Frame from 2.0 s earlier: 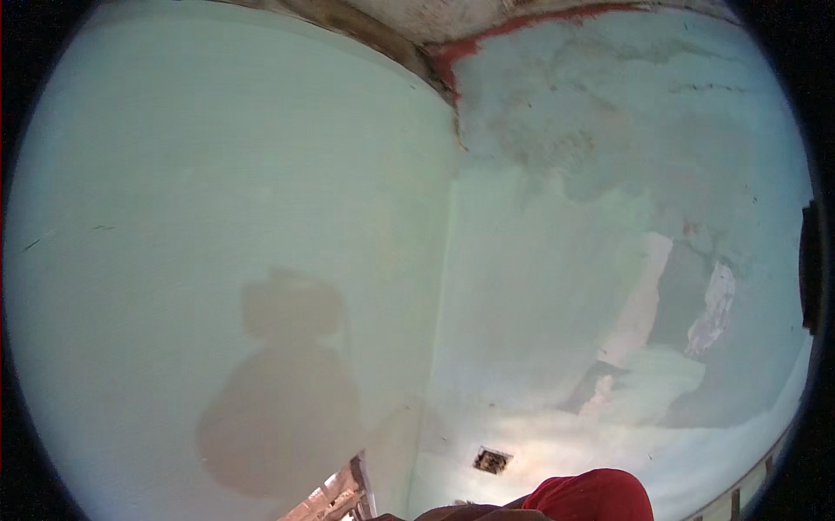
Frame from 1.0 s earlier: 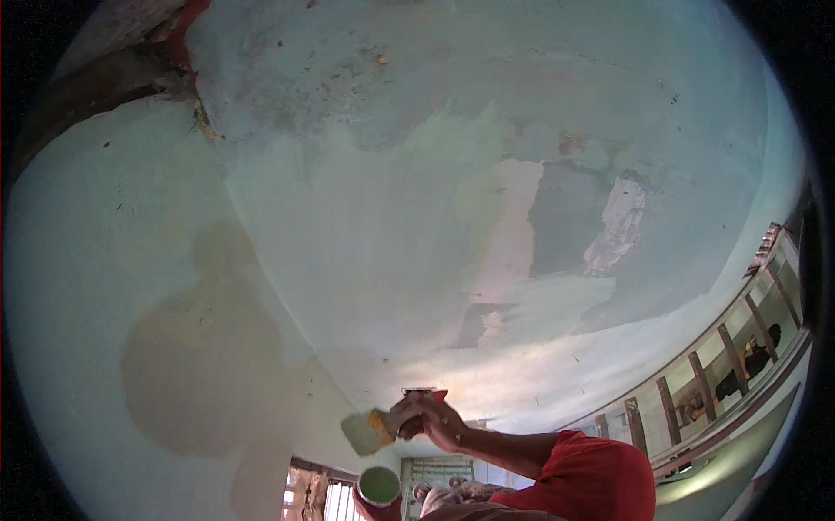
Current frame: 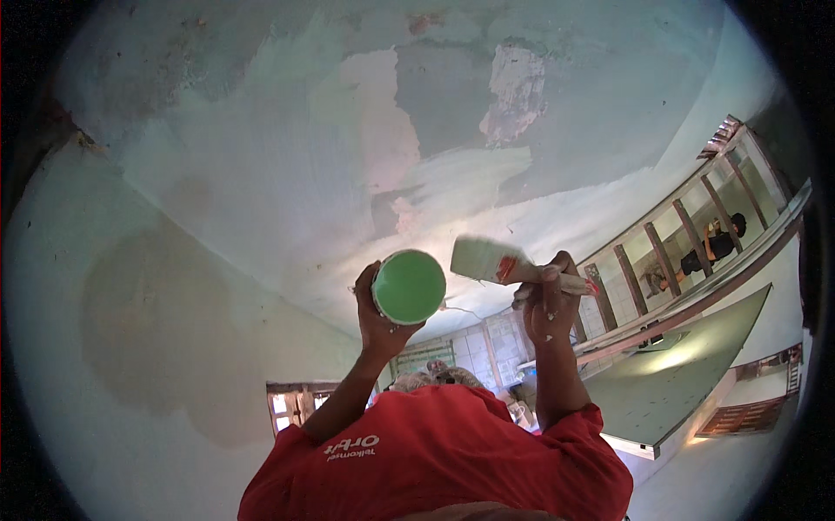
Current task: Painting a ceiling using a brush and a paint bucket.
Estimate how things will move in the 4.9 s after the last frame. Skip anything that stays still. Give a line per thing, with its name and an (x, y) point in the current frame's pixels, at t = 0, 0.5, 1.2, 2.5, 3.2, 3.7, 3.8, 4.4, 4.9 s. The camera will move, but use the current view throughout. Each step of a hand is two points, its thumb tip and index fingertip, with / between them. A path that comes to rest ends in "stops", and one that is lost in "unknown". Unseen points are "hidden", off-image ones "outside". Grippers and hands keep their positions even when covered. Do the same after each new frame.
small bucket of green paint: (408, 287) (404, 286) (399, 292) (376, 307) (373, 306) (382, 294) (387, 289) (377, 297) (335, 339)
paintbrush with red-tipped handle: (514, 270) (462, 292) (435, 312) (423, 282) (413, 275) (427, 264) (430, 252) (442, 202) (572, 72)
left hand: (426, 315)/(378, 267) (427, 311)/(368, 263) (426, 311)/(364, 274) (404, 330)/(346, 297) (405, 326)/(345, 294) (417, 313)/(358, 282) (418, 311)/(360, 280) (409, 324)/(351, 291) (373, 360)/(317, 333)
right hand: (544, 265)/(543, 272) (469, 313)/(484, 294) (434, 329)/(432, 307) (458, 267)/(448, 265) (443, 269)/(433, 274) (468, 244)/(445, 254) (476, 240)/(454, 248) (485, 194)/(453, 213) (579, 83)/(581, 82)

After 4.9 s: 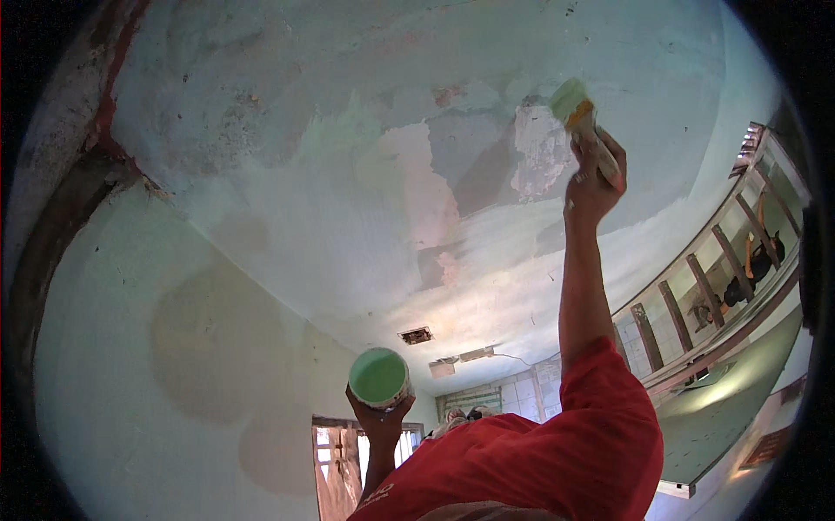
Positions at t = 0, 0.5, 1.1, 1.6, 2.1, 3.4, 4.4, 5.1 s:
small bucket of green paint: (380, 379) (378, 367) (355, 361) (363, 364) (372, 341) (356, 363) (376, 344) (368, 352)
paintbrush with red-tipped handle: (583, 125) (298, 132) (406, 83) (528, 50) (287, 168) (536, 134) (386, 193) (440, 183)
left hand: (413, 399)/(363, 374) (412, 387)/(362, 362) (388, 380)/(339, 357) (393, 385)/(346, 357) (401, 366)/(355, 336) (386, 382)/(342, 356) (406, 367)/(363, 337) (398, 374)/(355, 345)
right hand: (590, 136)/(593, 133) (317, 145)/(310, 130) (411, 102)/(405, 76) (533, 62)/(529, 56) (312, 188)/(299, 172) (524, 157)/(529, 138) (394, 220)/(386, 200) (433, 220)/(429, 196)

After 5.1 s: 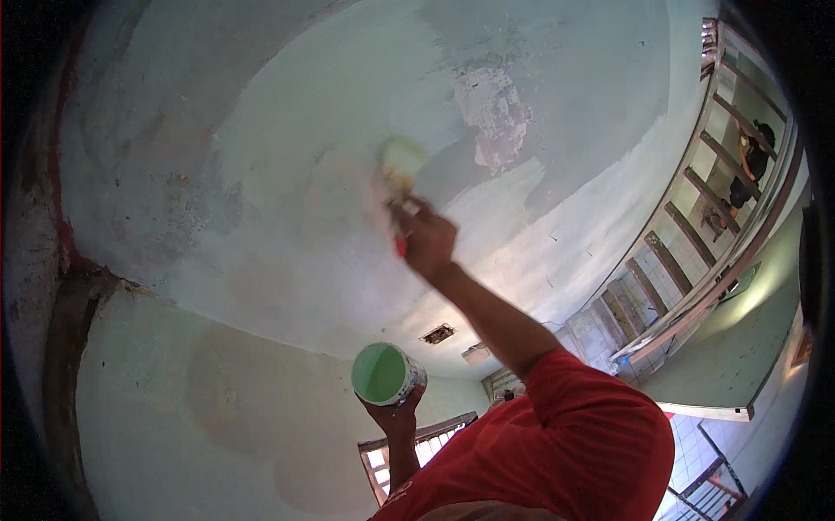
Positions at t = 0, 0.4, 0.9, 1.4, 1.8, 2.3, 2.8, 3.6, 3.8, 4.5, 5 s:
small bucket of green paint: (386, 374) (389, 380) (388, 382) (382, 396) (387, 382) (373, 401) (376, 397) (376, 402) (382, 393) (384, 394) (376, 404)
paintbrush with red-tipped handle: (401, 186) (488, 142) (363, 249) (525, 142) (396, 236) (546, 159) (480, 187) (505, 168) (393, 253) (417, 246) (551, 166)
left hand: (422, 387)/(371, 370) (426, 392)/(375, 375) (425, 394)/(371, 378) (418, 407)/(365, 394) (422, 396)/(368, 379) (408, 412)/(356, 398) (409, 407)/(360, 396) (411, 412)/(359, 399) (414, 407)/(365, 391) (417, 404)/(368, 387) (415, 415)/(362, 399)
right hand: (406, 226)/(393, 204) (502, 156)/(500, 146) (381, 268)/(374, 257) (519, 162)/(522, 151) (413, 249)/(408, 239) (553, 172)/(559, 169) (473, 202)/(485, 207) (500, 196)/(503, 182) (398, 272)/(397, 260) (420, 268)/(419, 257) (555, 179)/(557, 173)

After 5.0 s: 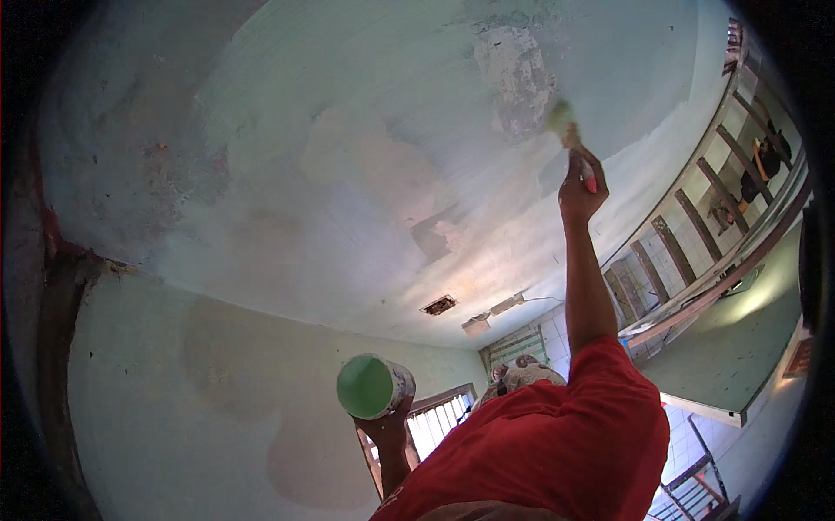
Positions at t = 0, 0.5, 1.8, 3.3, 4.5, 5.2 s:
small bucket of green paint: (373, 387) (383, 364) (377, 403) (380, 403) (444, 339) (437, 343)
paintbrush with red-tipped handle: (573, 141) (414, 230) (446, 222) (540, 175) (471, 354) (464, 336)
left hand: (414, 400)/(359, 381) (419, 381)/(371, 358) (417, 409)/(371, 394) (417, 411)/(364, 400) (470, 354)/(407, 333) (465, 354)/(404, 334)
right hand: (576, 155)/(579, 149) (425, 247)/(422, 235) (443, 249)/(443, 236) (549, 188)/(556, 183) (479, 363)/(476, 349) (475, 328)/(477, 322)

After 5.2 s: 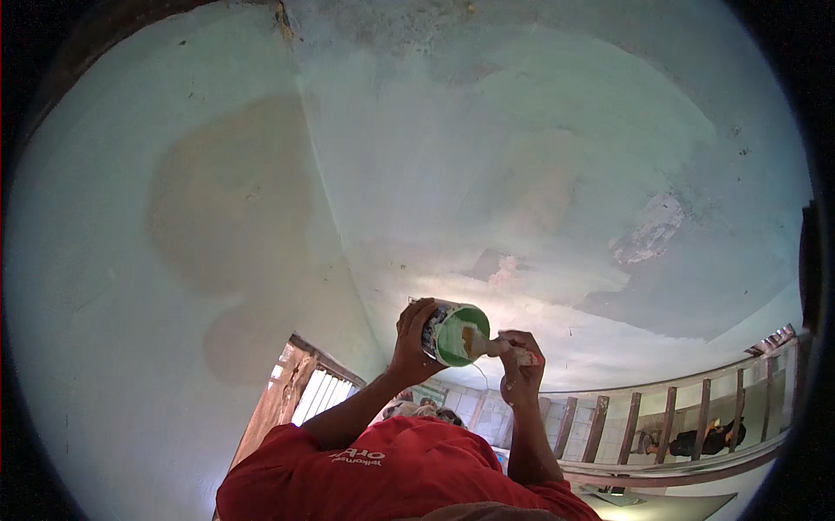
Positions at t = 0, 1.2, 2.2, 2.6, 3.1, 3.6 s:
small bucket of green paint: (450, 332) (438, 311) (410, 315) (417, 313) (403, 311) (409, 311)
paintbrush with red-tipped handle: (485, 344) (482, 307) (739, 65) outside (732, 80) outside
left hand: (460, 358)/(435, 305) (450, 344)/(421, 284) (425, 349)/(392, 296) (431, 349)/(399, 295) (417, 346)/(386, 293) (425, 347)/(391, 293)
right hand: (500, 345)/(502, 343) (509, 319)/(508, 315) unknown

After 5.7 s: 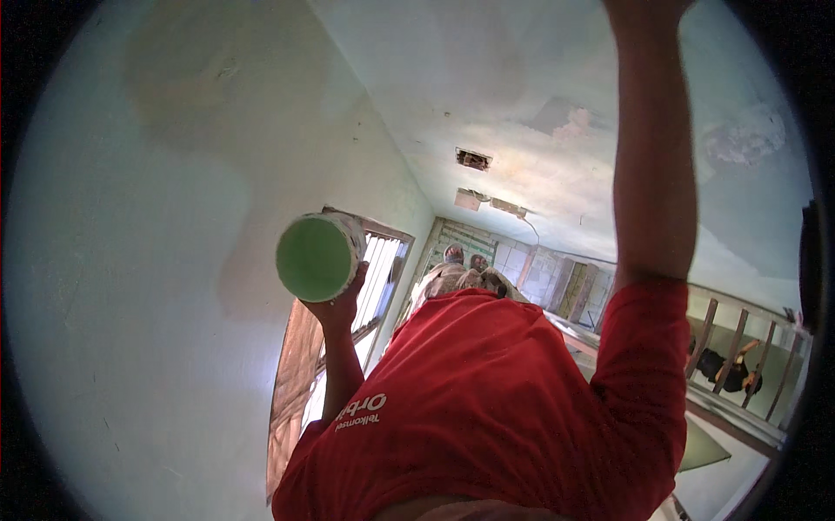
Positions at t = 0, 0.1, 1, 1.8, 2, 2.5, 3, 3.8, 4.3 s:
small bucket of green paint: (320, 257) (325, 264) (330, 311) (338, 298) (338, 299) (346, 275) (361, 243) (433, 214) (430, 202)
paintbrush with red-tipped handle: hidden hidden (396, 125) (395, 123) (376, 205) (546, 160) hidden hidden hidden
left hand: (364, 267)/(318, 248) (366, 274)/(317, 255) (364, 324)/(331, 302) (377, 312)/(340, 289) (376, 315)/(340, 290) (385, 291)/(332, 260) (397, 267)/(341, 232) (461, 251)/(406, 188) (457, 238)/(402, 180)

